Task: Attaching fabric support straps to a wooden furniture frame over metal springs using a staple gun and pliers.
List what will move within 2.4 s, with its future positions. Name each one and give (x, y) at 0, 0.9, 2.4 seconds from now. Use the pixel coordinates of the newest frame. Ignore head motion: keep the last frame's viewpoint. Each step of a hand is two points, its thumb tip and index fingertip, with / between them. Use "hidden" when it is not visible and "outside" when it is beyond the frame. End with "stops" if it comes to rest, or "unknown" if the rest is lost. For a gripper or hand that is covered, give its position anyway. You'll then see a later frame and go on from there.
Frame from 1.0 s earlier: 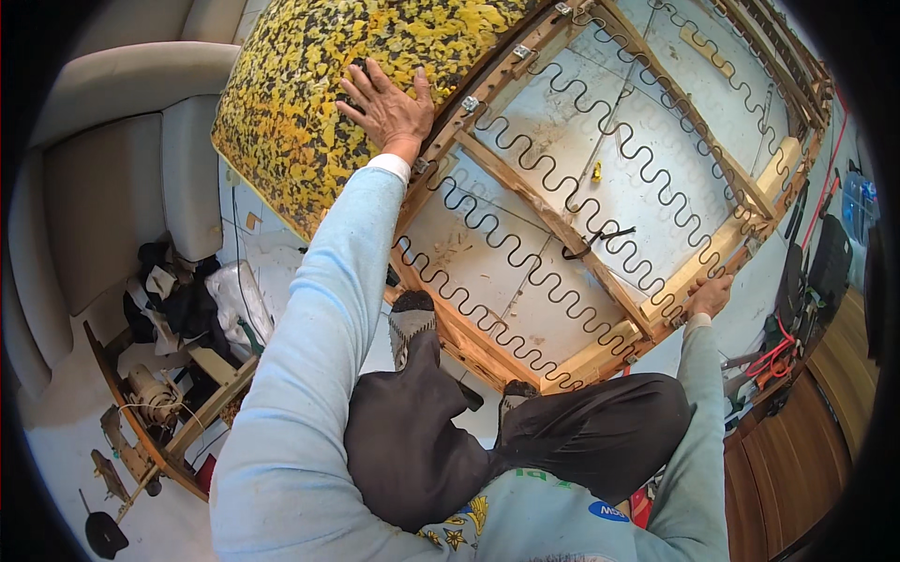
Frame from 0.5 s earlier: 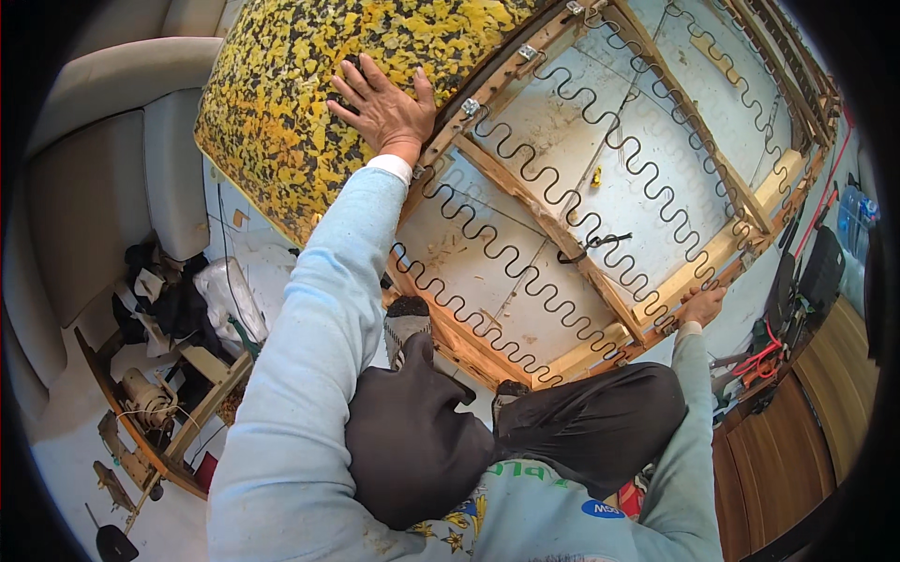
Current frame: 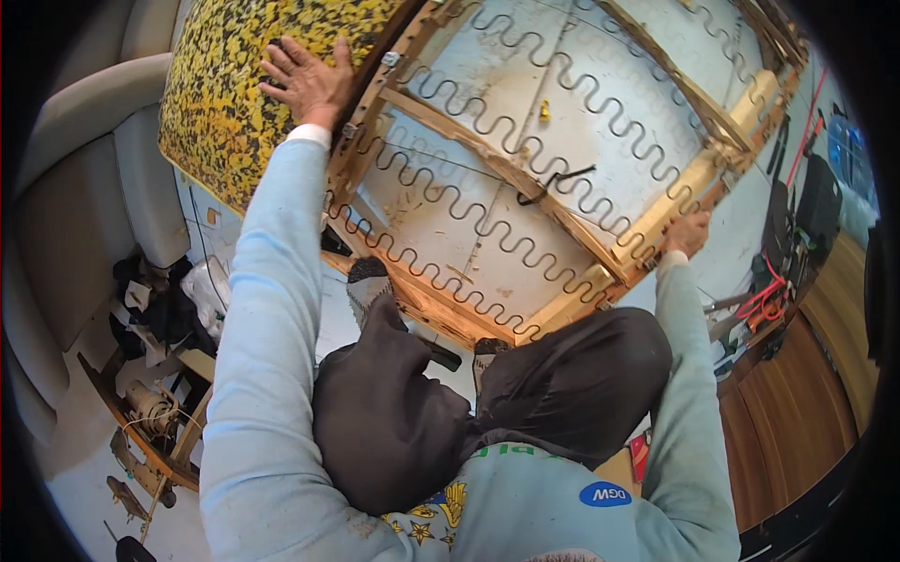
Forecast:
wooden sofa frame with metal springs and yellow foam: (471, 138) (456, 126) (421, 78)
left hand: (345, 42)/(282, 37) (348, 137)/(342, 124) (349, 144)/(341, 127)
right hand: (706, 212)/(692, 208) (698, 207)/(696, 203) outside

